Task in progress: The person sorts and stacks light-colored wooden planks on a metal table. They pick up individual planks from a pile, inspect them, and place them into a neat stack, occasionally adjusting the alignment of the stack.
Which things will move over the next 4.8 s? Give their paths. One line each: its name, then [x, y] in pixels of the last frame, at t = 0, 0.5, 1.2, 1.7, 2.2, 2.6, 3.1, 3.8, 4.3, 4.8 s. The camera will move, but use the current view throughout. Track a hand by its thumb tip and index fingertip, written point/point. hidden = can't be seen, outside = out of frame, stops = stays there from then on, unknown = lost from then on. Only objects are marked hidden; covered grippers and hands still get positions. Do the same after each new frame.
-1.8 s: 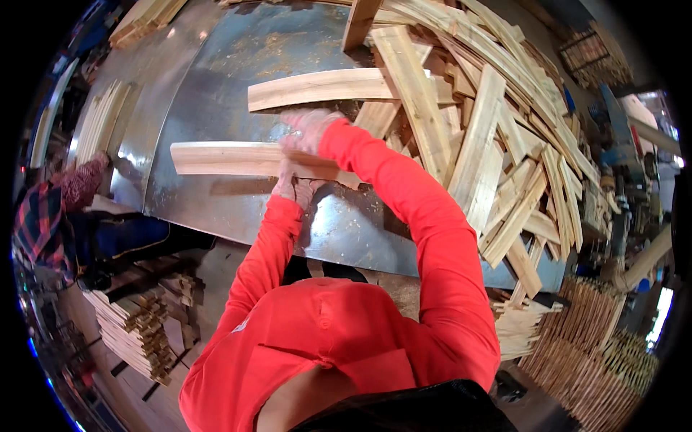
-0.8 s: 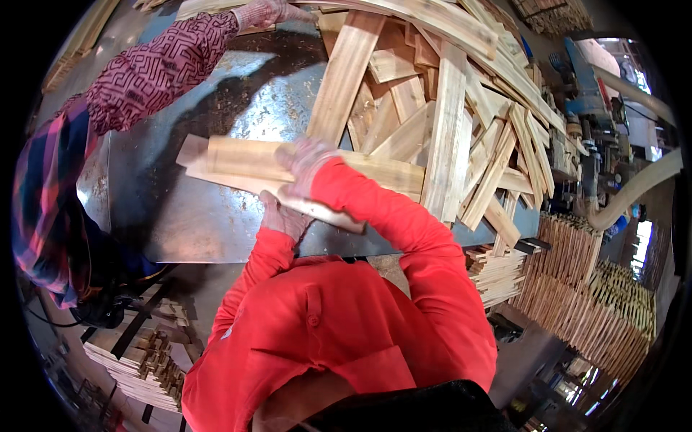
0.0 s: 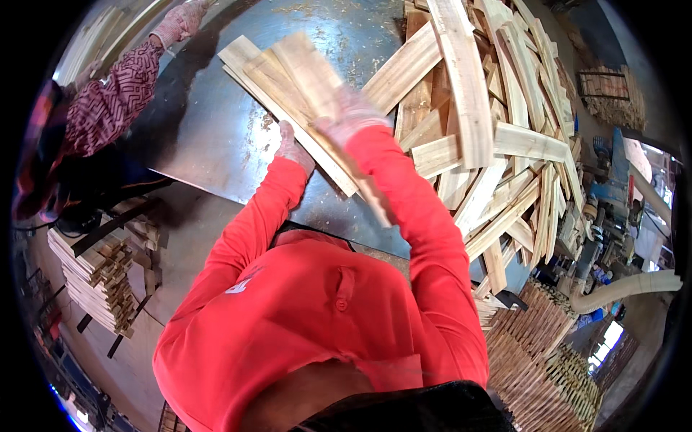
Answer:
pale wooden plank: [283, 114] [280, 117] [243, 144] [239, 104] [238, 106] [234, 83] [228, 124] stops
pale wooden plank: [297, 113] [301, 116] [255, 144] [255, 106] [250, 109] [240, 88] [230, 125] stops
tan wooden plank: [333, 119] [334, 124] [262, 141] [263, 107] [258, 110] [247, 92] [234, 126] stops
pale wooden plank: [466, 76] [415, 103] [293, 127] [268, 107] [264, 110] [254, 96] [238, 126] stops
pale streaked wooden plank: [400, 71] [400, 71] [400, 71] [398, 76] [307, 103] [260, 101] [263, 128] stops
whitish knotty wooden plank: [495, 143] [495, 143] [495, 143] [495, 143] [495, 143] [470, 158] [408, 140] [431, 137] [349, 163] [306, 147]
pale wooden plank: hidden hidden hidden hidden hidden hidden [506, 115] [408, 153] [339, 161] [319, 146]
pale wooden plank: hidden hidden hidden hidden hidden hidden hidden [507, 136] [489, 157] [328, 150]
left hand: [290, 121]/[305, 117] [309, 116]/[295, 120] [270, 92]/[254, 73] [289, 138]/[251, 101] [265, 145]/[230, 109] [238, 164]/[211, 126] [358, 195]/[366, 175] [399, 187]/[397, 173] [364, 211]/[352, 192] [317, 166]/[298, 160]
right hand: [330, 118]/[360, 77] [404, 75]/[417, 72] [294, 102]/[290, 99] [295, 129]/[307, 124] [284, 132]/[302, 135] [419, 154]/[469, 173] [398, 186]/[416, 169] [429, 185]/[451, 167] [476, 176]/[476, 146] [336, 146]/[346, 133]

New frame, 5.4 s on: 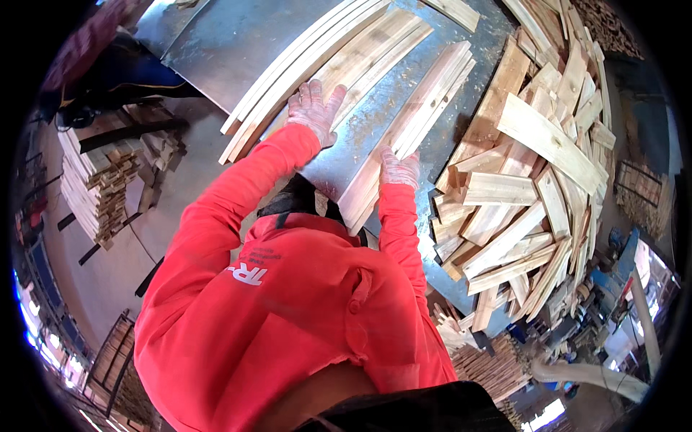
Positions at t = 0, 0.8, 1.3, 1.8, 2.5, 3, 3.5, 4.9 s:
pale wooden plank: [283, 62] [316, 18] outside [256, 44] outside [229, 26] stops
pale wooden plank: [291, 67] [324, 26] outside [266, 50] [259, 3] [236, 31] stops
tan wooden plank: [297, 71] [331, 31] outside [274, 54] [265, 9] [242, 36] stops
pale wooden plank: [304, 77] [341, 38] [383, 8] [281, 59] [272, 14] [244, 46] stops
pale streaked wooden plank: [348, 67] [351, 45] [393, 17] [288, 58] hidden hidden hidden hidden
whitish knotty wooden plank: [408, 124] [359, 47] [403, 20] [296, 64] hidden hidden hidden hidden
pale wooden plank: [415, 129] [373, 77] [418, 49] [300, 58] hidden hidden hidden hidden
pale wooden plank: [423, 132] [376, 61] [425, 35] [309, 78] hidden hidden hidden hidden
yellowish wooden plank: hidden [547, 149] [547, 149] [547, 149] [568, 171] [455, 139] [485, 161] [394, 101]
pale wooden plank: hidden hidden hidden hidden [576, 199] [565, 168] [513, 165] [403, 103]
left hand: [331, 133]/[336, 88] [361, 24]/outside outside [231, 86]/[254, 72] [254, 65]/[241, 19] [439, 145]/[442, 140] [480, 137]/[475, 135] [404, 92]/[389, 79]
right hand: [381, 145]/[402, 139] [414, 27]/[419, 24] [412, 17]/[435, 17] [253, 101]/[300, 83] [501, 148]/[535, 180] [543, 176]/[574, 165] [520, 144]/[526, 139] [471, 109]/[492, 100]

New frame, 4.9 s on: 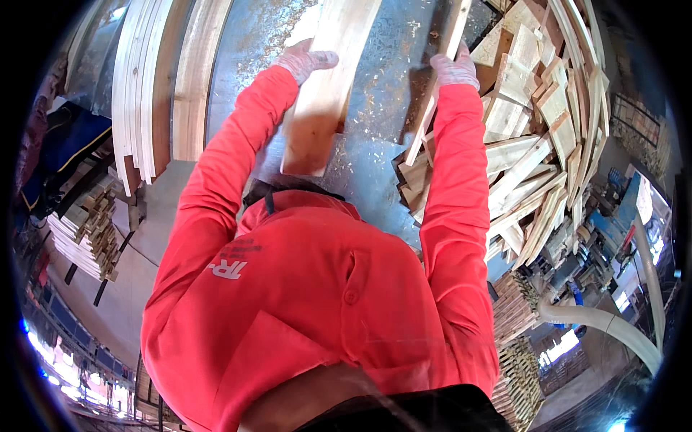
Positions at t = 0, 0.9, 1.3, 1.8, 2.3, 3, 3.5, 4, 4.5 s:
pale wooden plank: [122, 76] [122, 76] [122, 76] [122, 76] [115, 65] [98, 60] stops
pale wooden plank: [131, 78] [131, 78] [131, 78] [131, 78] [125, 64] [106, 60] stops
tan wooden plank: [138, 80] [138, 80] [138, 80] [138, 80] [136, 64] [114, 60] stops
pale wooden plank: [149, 82] [149, 82] [149, 82] [149, 82] [148, 64] [122, 60] stops
yellowish wooden plank: [322, 76] [279, 52] [289, 82] [291, 67] [172, 60] [143, 56] stops
pale wooden plank: [332, 78] [287, 54] [297, 84] [302, 65] [189, 62] [152, 56] stops
pale wooden plank: [442, 71] [295, 56] [306, 85] [314, 63] [198, 60] [162, 53] stops
light tan wooden plank: hidden [584, 107] [584, 107] [584, 107] [584, 107] outside [374, 4] [322, 19] outside
pale wooden plank: hidden hidden hidden hidden hidden [568, 47] [512, 28] [358, 14] outside
left hand: [337, 58]/[320, 44] [290, 78]/[257, 42] [276, 73]/[282, 57] [214, 102]/[184, 83] [118, 81]/[130, 83] [303, 43]/[285, 1] [321, 60]/[319, 67] [302, 39]/[335, 47] [308, 85]/[312, 68]
right hand: [428, 55]/[453, 39] [299, 68]/[303, 67] [323, 67]/[312, 59] [274, 81]/[333, 52] [161, 102]/[200, 57] [366, 22]/[342, 9] [494, 39]/[478, 6] [368, 5]/outside outside

